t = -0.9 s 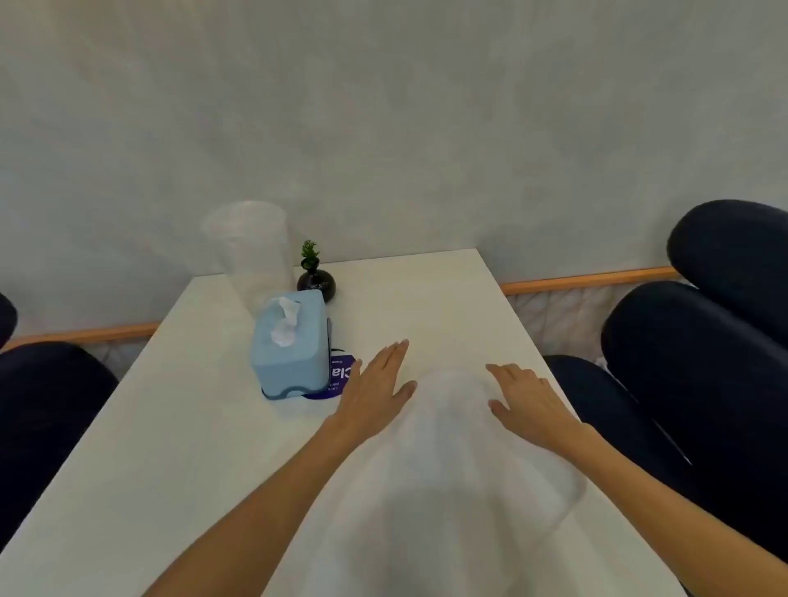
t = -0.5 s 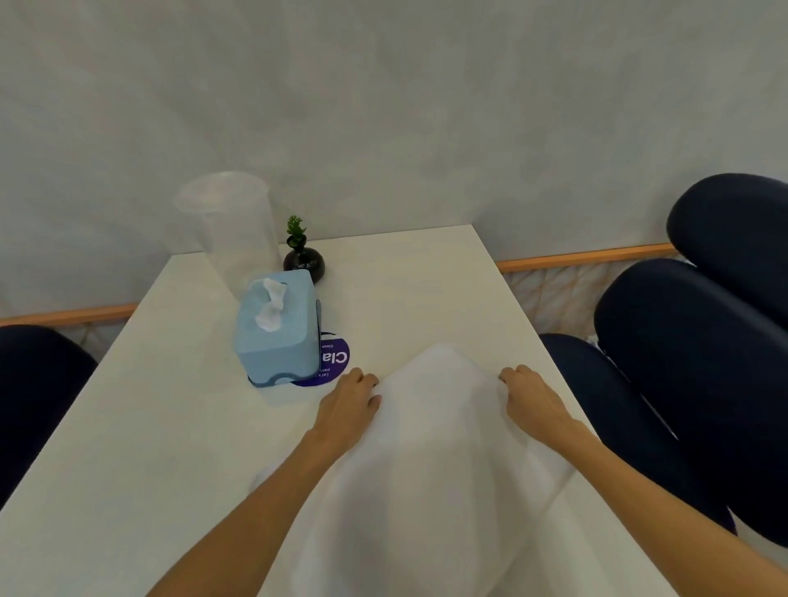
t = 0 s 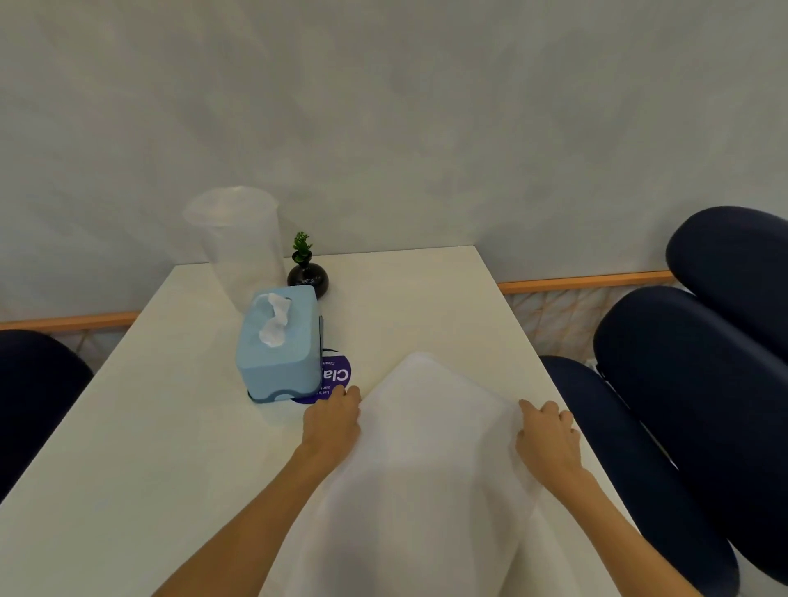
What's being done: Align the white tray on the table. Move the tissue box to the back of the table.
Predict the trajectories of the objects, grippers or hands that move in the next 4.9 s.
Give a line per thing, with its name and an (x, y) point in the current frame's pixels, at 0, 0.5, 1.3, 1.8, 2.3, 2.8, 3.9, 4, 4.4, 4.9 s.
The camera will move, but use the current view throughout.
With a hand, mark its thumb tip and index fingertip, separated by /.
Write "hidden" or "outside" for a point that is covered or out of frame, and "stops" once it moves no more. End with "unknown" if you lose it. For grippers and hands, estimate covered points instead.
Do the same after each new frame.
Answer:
white plastic tray: (416, 486) (420, 481) (460, 431) (461, 424) (469, 407) stops
light blue tissue box: (281, 343) (281, 343) (281, 343) (281, 343) (281, 343) (279, 334) (300, 306) (319, 290) (406, 261) (428, 256)
left hand: (353, 402)/(351, 395) (342, 407)/(341, 401) (368, 392)/(367, 396) (372, 383)/(367, 385) (288, 330)/(262, 306) (311, 358)/(219, 344) (279, 317)/(256, 294) (300, 305)/(273, 278) (389, 271)/(367, 252) (419, 268)/(399, 246)
right hand: (528, 424)/(525, 403) (530, 458)/(530, 466) (524, 368)/(521, 366) (520, 354)/(518, 350) (377, 298)/(373, 289) (289, 282)/(299, 279) (335, 287)/(343, 285) (353, 274)/(359, 272) (432, 250)/(437, 254) (448, 245)/(454, 253)

